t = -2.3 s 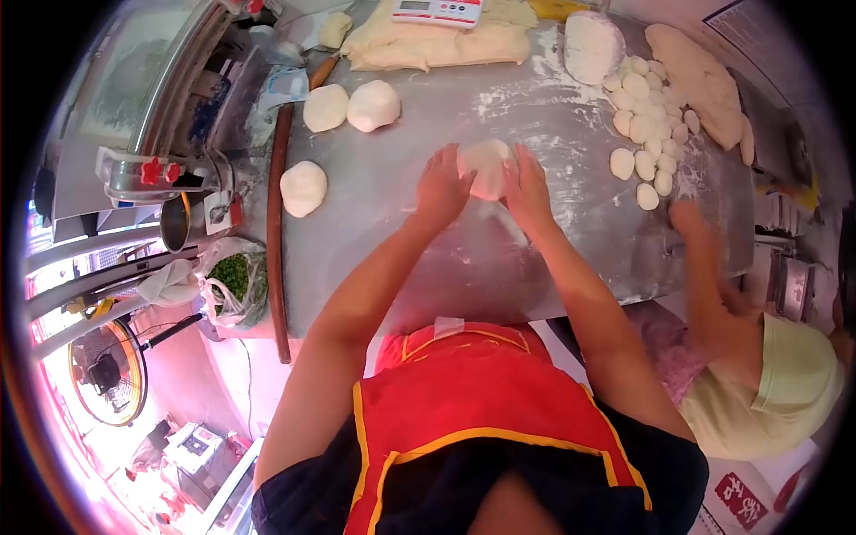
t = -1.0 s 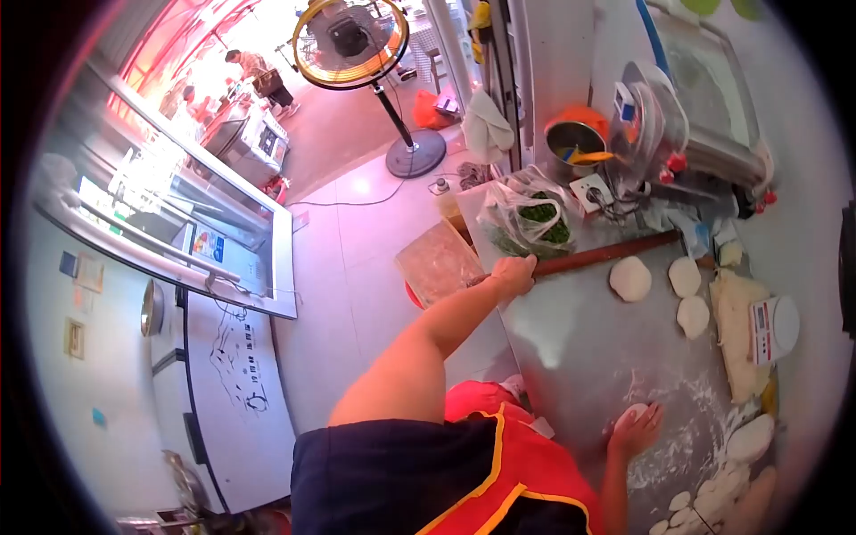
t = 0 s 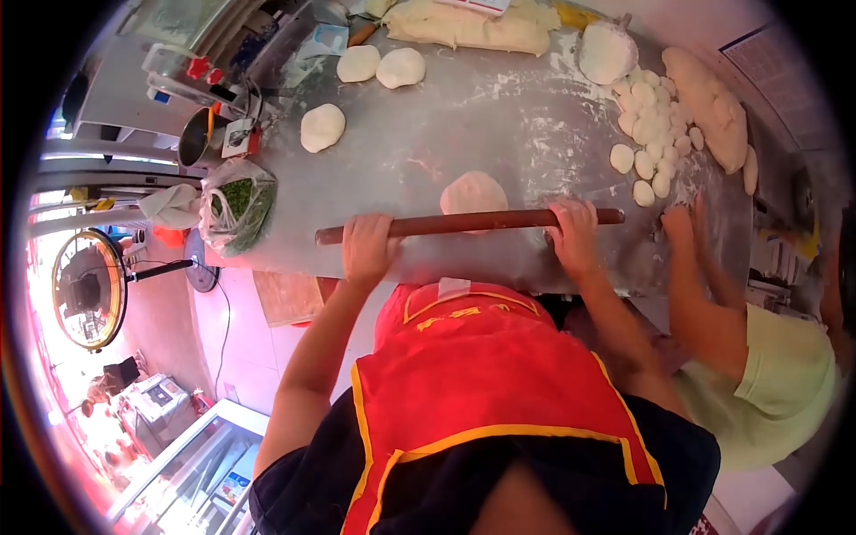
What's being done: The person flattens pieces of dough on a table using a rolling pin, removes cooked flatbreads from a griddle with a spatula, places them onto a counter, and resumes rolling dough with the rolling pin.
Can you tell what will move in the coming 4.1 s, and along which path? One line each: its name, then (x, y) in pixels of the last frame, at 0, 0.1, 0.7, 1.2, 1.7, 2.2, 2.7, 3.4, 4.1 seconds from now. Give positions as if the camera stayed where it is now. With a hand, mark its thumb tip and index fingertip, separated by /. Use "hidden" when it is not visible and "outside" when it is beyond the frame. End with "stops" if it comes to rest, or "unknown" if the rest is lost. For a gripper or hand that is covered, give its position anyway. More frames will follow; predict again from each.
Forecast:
long wooden rolling pin: (471, 222) (472, 221) (470, 194) (470, 176) (461, 224) (458, 215) (460, 164) (463, 209) (456, 227)
speckled round of dough: (473, 199) (473, 199) (473, 199) (473, 199) (462, 193) (466, 187) stops
left hand: (397, 237)/(390, 219) (401, 228)/(387, 203) (402, 191)/(383, 160) (408, 154)/(389, 126) (399, 244)/(399, 230) (390, 222)/(382, 199) (397, 131)/(379, 106) (396, 184)/(380, 157) (395, 246)/(391, 229)
right hand: (550, 230)/(553, 201) (542, 220)/(552, 194) (535, 187)/(550, 158) (538, 160)/(549, 135) (427, 182)/(423, 168) (531, 212)/(537, 191) (523, 124)/(534, 101) (544, 183)/(553, 159) (443, 164)/(448, 152)

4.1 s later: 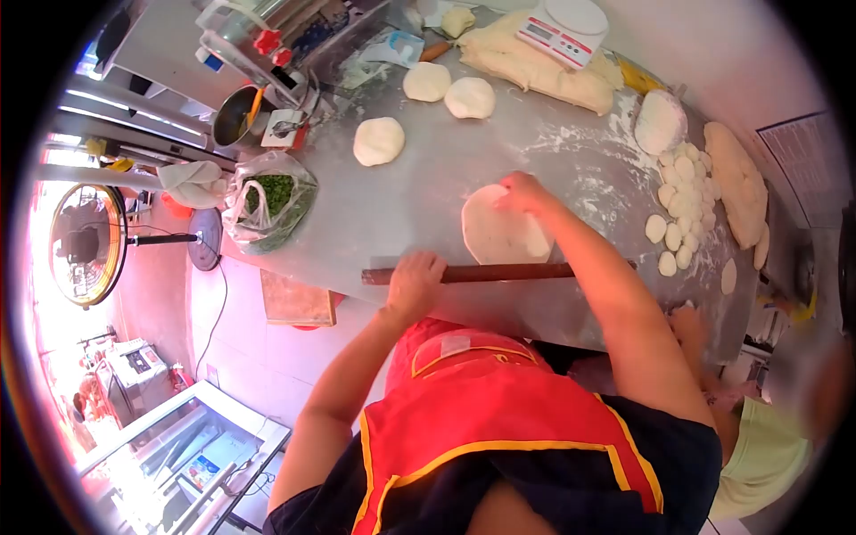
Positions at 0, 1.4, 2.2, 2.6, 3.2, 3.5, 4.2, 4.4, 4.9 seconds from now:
long wooden rolling pin: (500, 273) (511, 242) (513, 261) (487, 287) (455, 259) (430, 222) (506, 284) (505, 303) (426, 218)
left hand: (440, 283)/(440, 266) (449, 206)/(440, 177) (451, 258)/(439, 222) (408, 338)/(403, 327) (384, 330)/(373, 330) (361, 314)/(349, 313) (446, 359)/(428, 356) (448, 353)/(435, 347) (371, 314)/(355, 313)
right hand: (496, 208)/(501, 195) (577, 217)/(588, 200) (566, 268)/(582, 241) (548, 267)/(547, 241) (489, 216)/(483, 186) (429, 159)/(422, 131) (533, 246)/(536, 217) (562, 279)/(567, 249) (417, 165)/(415, 138)

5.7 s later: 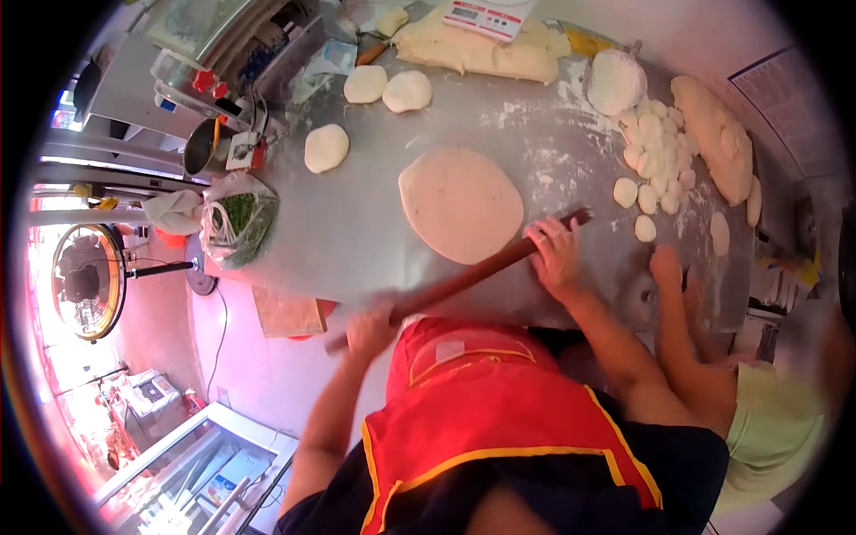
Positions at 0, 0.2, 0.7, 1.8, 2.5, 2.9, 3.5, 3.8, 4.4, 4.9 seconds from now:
long wooden rolling pin: (464, 281) (464, 233) (445, 181) (426, 265) (452, 167) (456, 230) (429, 267) (372, 217) (411, 245) (410, 239)
speckled round of dough: (461, 205) (461, 205) (461, 205) (439, 193) (470, 208) stops
left hand: (397, 320)/(390, 312) (393, 256)/(385, 233) (382, 174)/(367, 146) (391, 297)/(385, 282) (399, 119)/(384, 95) (391, 215)/(376, 186) (377, 324)/(366, 310) (340, 313)/(324, 307) (376, 331)/(363, 329) (378, 335)/(365, 337)
right hand: (537, 254)/(533, 231) (539, 236)/(544, 208) (514, 152)/(525, 127) (455, 164)/(466, 166) (525, 126)/(537, 105) (539, 209)/(548, 188) (497, 243)/(492, 213) (367, 158)/(362, 130) (438, 203)/(431, 174) (432, 179)/(431, 153)

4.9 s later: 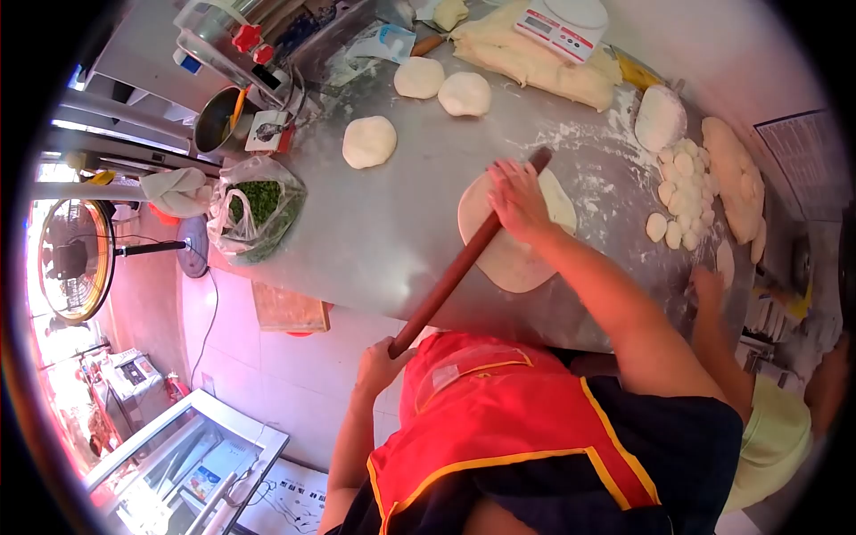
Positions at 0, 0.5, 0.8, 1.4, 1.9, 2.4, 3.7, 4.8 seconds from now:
long wooden rolling pin: (467, 258) (488, 283) (484, 283) (551, 259) (479, 292) (417, 227) (342, 210) (342, 210)
speckled round of dough: (516, 230) (516, 230) (516, 230) (516, 230) (516, 230) (516, 230) (422, 207) (351, 331)
left hand: (413, 351)/(397, 351) (413, 356)/(404, 353) (409, 278)/(408, 261) (608, 235)/(615, 206) (483, 261)/(494, 228) (348, 299)/(335, 292) (422, 175)/(446, 165) (297, 345)/(308, 319)
right hand: (489, 195)/(491, 167) (546, 240)/(555, 210) (568, 314)/(577, 296) (583, 363)/(598, 347) (529, 364)/(541, 358) (546, 283)/(566, 262) (558, 128)/(559, 133) (507, 91)/(503, 93)

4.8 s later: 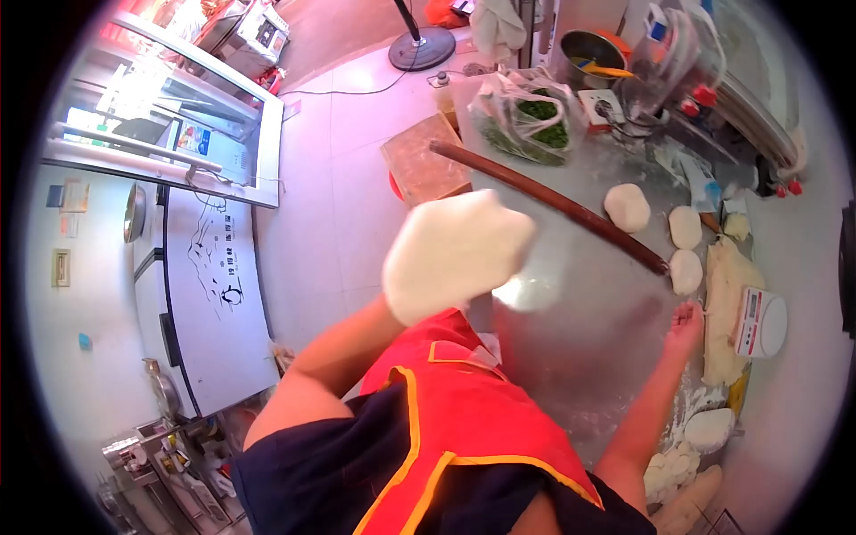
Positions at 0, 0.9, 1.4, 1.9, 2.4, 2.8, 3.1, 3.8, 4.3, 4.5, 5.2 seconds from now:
speckled round of dough: (455, 253) (422, 159) stops
round piece of dough: (627, 207) (627, 207) (623, 207) (687, 365) (665, 365) (640, 354) (639, 361) (617, 354) stops
left hand: (453, 220)/(476, 219) (421, 226)/(421, 217) (431, 234)/(432, 230) (550, 318)/(550, 310) (605, 354)/(613, 340) (641, 352)/(644, 333) (638, 362)/(661, 351) (632, 330)/(654, 320) (633, 332)/(653, 320) (633, 330)/(652, 319) (577, 270)/(591, 252)
right hand: (699, 306)/(695, 303) (630, 221)/(644, 217) (618, 202)/(642, 198) (696, 367)/(698, 369) (670, 363)/(683, 367) (653, 351)/(661, 354) (649, 354)/(668, 358) (685, 416)/(688, 422) (699, 421)/(697, 425) (689, 442)/(691, 441) (629, 358)/(643, 356)

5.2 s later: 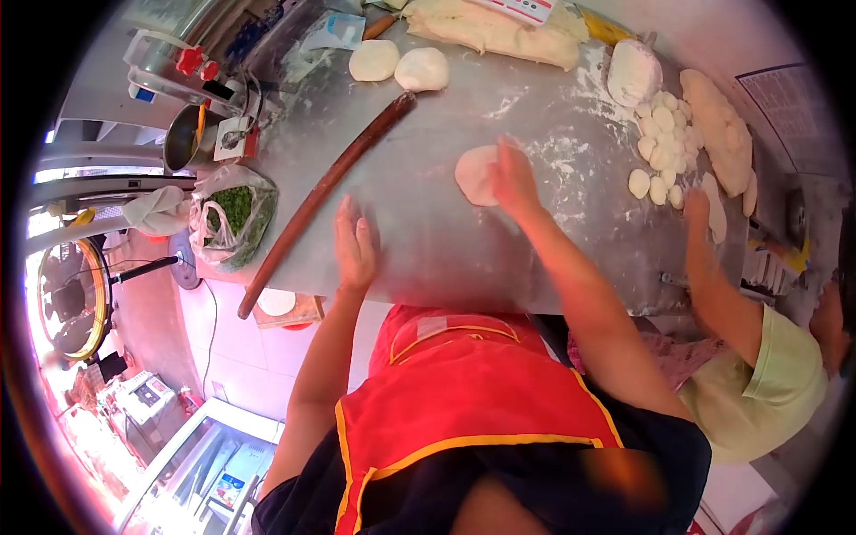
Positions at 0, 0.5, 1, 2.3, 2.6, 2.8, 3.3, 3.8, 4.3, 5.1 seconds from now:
long wooden rolling pin: (317, 197) (317, 197) (320, 199) hidden hidden (457, 175) (446, 216) (441, 147) (442, 214) (446, 135)
round piece of dough: (483, 175) (480, 172) (547, 150) hidden hidden (448, 189) (448, 189) (448, 189) (442, 187) (450, 146)
left hand: (362, 222)/(350, 198) (333, 216)/(311, 194) (314, 226)/(298, 219) unknown
right hand: (495, 166)/(499, 146) (461, 194)/(469, 158) (529, 155)/(548, 133) unknown

